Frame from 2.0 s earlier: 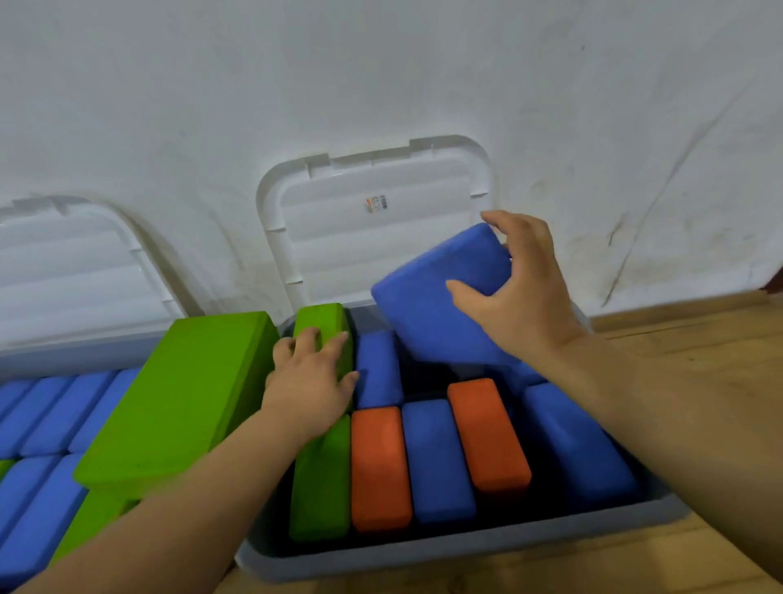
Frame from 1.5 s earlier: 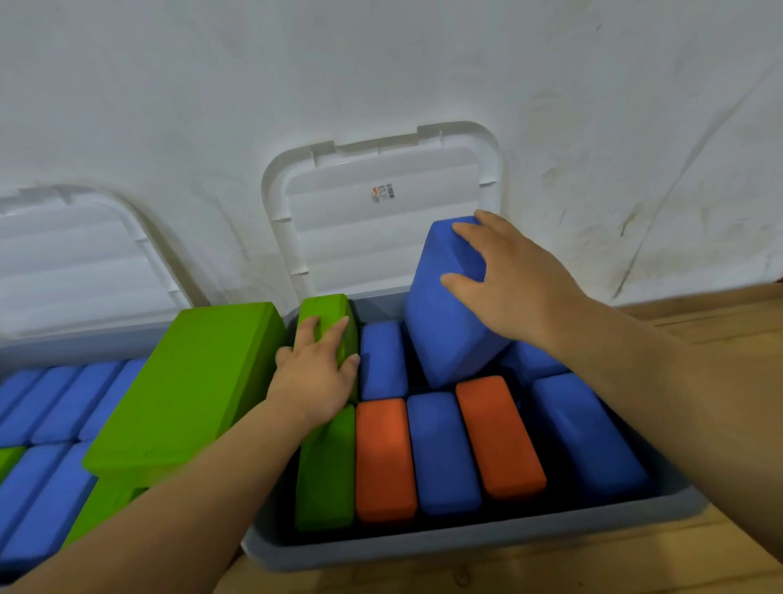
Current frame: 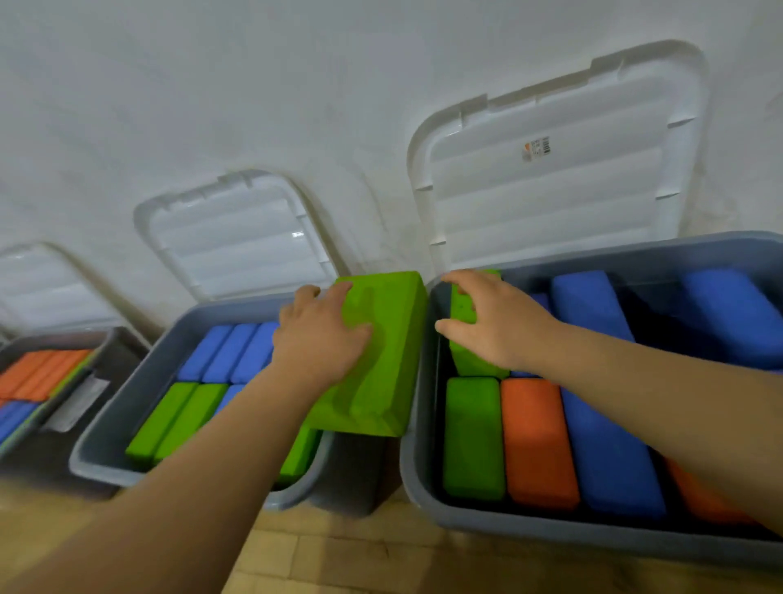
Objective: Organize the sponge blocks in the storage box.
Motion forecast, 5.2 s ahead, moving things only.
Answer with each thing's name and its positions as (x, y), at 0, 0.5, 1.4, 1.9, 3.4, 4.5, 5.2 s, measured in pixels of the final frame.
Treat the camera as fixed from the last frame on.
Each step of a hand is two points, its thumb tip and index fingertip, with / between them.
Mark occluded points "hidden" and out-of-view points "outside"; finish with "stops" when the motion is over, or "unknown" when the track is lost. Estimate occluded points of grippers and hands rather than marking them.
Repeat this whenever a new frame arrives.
green sponge block: (367, 352) (381, 269) (734, 282) (718, 255) (656, 326) (669, 323) (669, 323)
green sponge block: (475, 328) (475, 328) (475, 328) (475, 328) (475, 328) (496, 326) (486, 341)
left hand: (371, 326)/(344, 287) (368, 274)/(329, 251) (602, 365)/(583, 314) (605, 378)/(583, 316) (566, 347)/(551, 315) (529, 318)/(500, 289) (558, 374)/(545, 328)
right hand: (432, 326)/(445, 282) (398, 316)/(434, 215) (723, 221)/(752, 163) (689, 236)/(726, 154) (633, 318)/(652, 281) (559, 375)/(556, 324) (626, 354)/(646, 309)

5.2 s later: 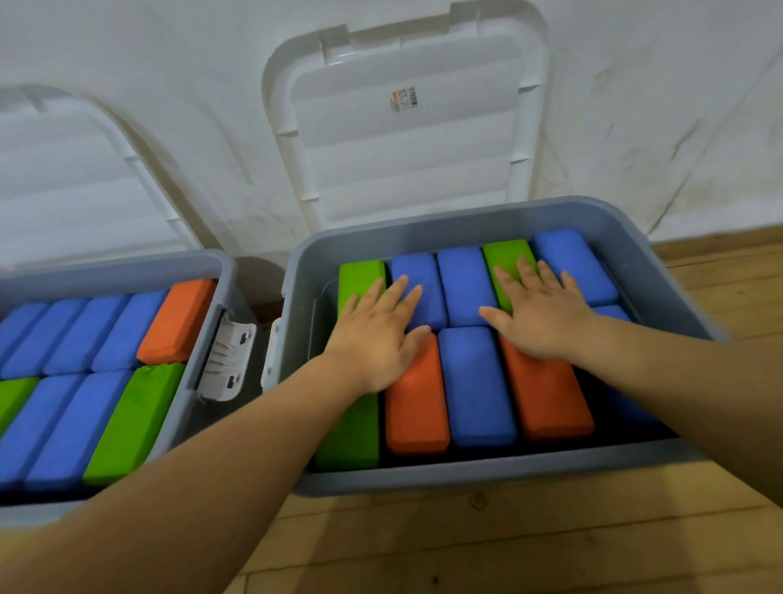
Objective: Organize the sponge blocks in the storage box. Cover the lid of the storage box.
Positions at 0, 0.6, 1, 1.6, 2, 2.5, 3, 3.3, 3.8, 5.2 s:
white box lid with sticker: (410, 125) (410, 125) (411, 108) (397, 111) (241, 124) (260, 277) (352, 328) (459, 383) (499, 367) (471, 350)
left hand: (424, 328)/(415, 285) (376, 218)/(345, 179) (357, 62)/(325, 29) (336, 64)/(304, 43) (157, 95)/(128, 135) (97, 230)/(81, 192) (155, 236)/(144, 184) (294, 307)/(280, 280) (327, 319)/(293, 288) (301, 329)/(250, 292)
right hand: (483, 305)/(501, 264) (470, 211)/(486, 160) (459, 54)/outside (484, 20)/(475, 10) (186, 31)/outside (102, 152)/(135, 68) (242, 123)/(243, 101) (323, 285)/(334, 231) (369, 315)/(376, 272) (337, 320)/(349, 272)

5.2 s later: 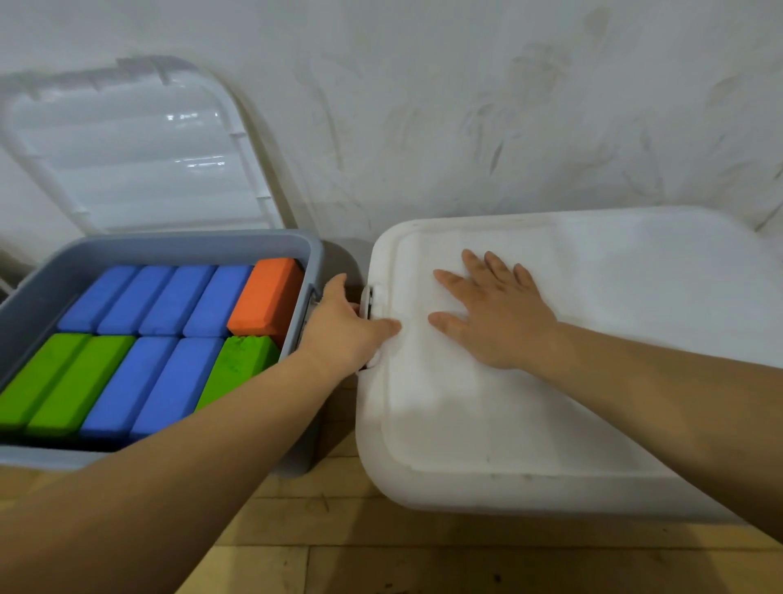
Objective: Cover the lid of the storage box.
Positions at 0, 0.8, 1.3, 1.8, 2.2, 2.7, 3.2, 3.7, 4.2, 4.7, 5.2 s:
white box lid with sticker: (581, 355) (561, 353) stops
white box lid: (132, 153) (132, 153) (132, 153) (132, 153) (132, 153) (132, 153) (132, 153) (132, 153) (132, 153) (132, 153) (106, 157)
left hand: (398, 317)/(344, 276) (389, 337)/(371, 271) (394, 318)/(352, 274) (396, 314)/(373, 271) (512, 292)/(485, 244) (666, 303)/(638, 260) (668, 300)/(637, 258) (468, 262)/(438, 232) (1, 191)/outside (9, 50)/(3, 24) (8, 59)/(22, 89)
right hand: (435, 312)/(443, 265) (496, 317)/(493, 272) (513, 318)/(507, 277) (500, 313)/(499, 275) (574, 277)/(578, 234) (745, 293)/outside outside/(780, 261) (545, 265)/(558, 208) (187, 171)/(223, 123) (147, 77)/(185, 51) (66, 73)/(103, 61)

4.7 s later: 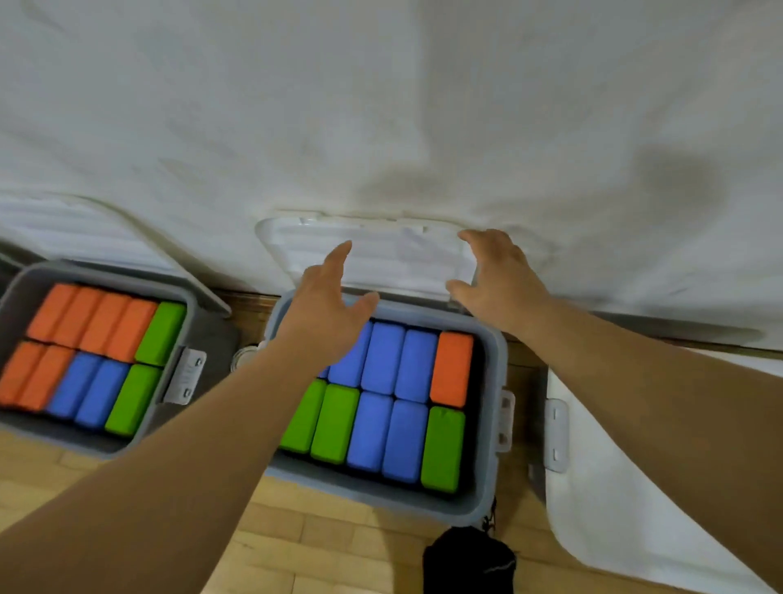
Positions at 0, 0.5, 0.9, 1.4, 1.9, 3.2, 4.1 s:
white box lid: (371, 257) (362, 276) (290, 335) (265, 402) (387, 394) (378, 397) (378, 397)
left hand: (373, 288)/(346, 237) (332, 245)/(318, 241) (183, 306)/(163, 280) (61, 373)/(86, 302) (245, 380)/(240, 336) (273, 405)/(263, 353) (437, 444)/(456, 375)
right hand: (451, 286)/(466, 235) (394, 283)/(400, 244) (210, 277)/(238, 244) (181, 273)/(198, 248) (309, 296)/(317, 275) (308, 412)/(329, 356) (480, 442)/(513, 417)

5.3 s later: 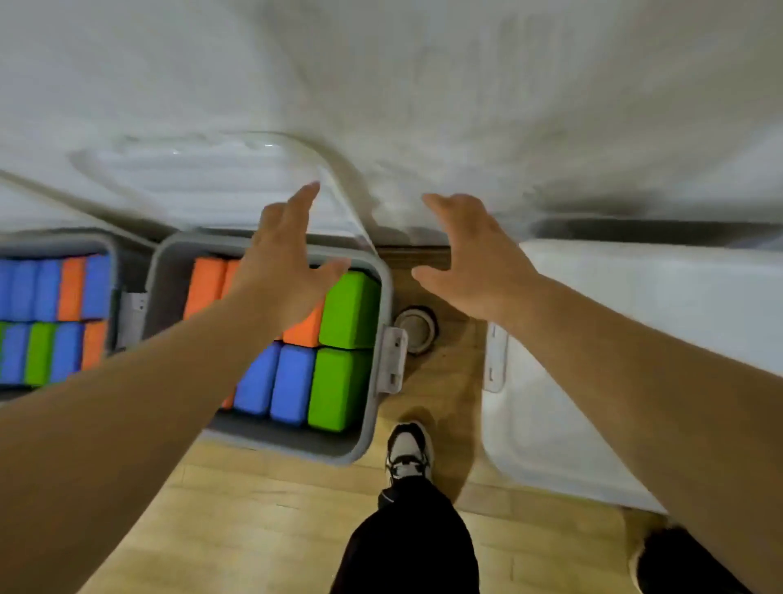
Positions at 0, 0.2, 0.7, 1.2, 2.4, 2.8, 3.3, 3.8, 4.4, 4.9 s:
white box lid: (226, 190) (226, 190) (235, 219) (258, 304) outside (138, 389) (278, 331) (281, 322) (263, 331) (263, 331)
left hand: (343, 258)/(313, 181) (255, 190)/(208, 118) (160, 215)/(153, 208) outside unknown
right hand: (416, 267)/(427, 193) (315, 225)/(317, 138) (235, 246)/(232, 194) outside unknown

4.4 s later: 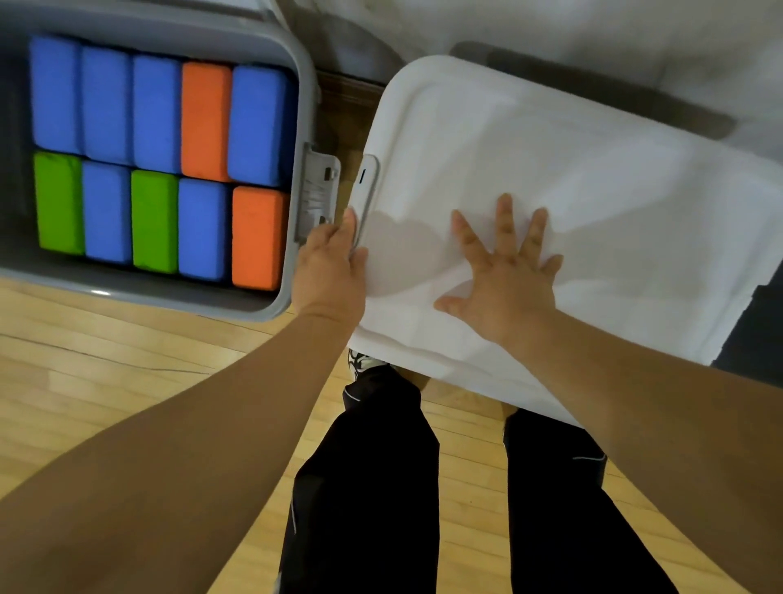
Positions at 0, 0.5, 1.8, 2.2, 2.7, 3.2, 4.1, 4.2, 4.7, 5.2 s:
white box lid: outside outside outside outside outside outside outside outside (135, 185) (230, 156)
left hand: (359, 245)/(343, 204) (596, 329)/(631, 233) (522, 272)/(527, 180) outside outside unknown
right hand: (437, 296)/(461, 211) (683, 324)/outside (624, 282)/(673, 225) outside outside unknown

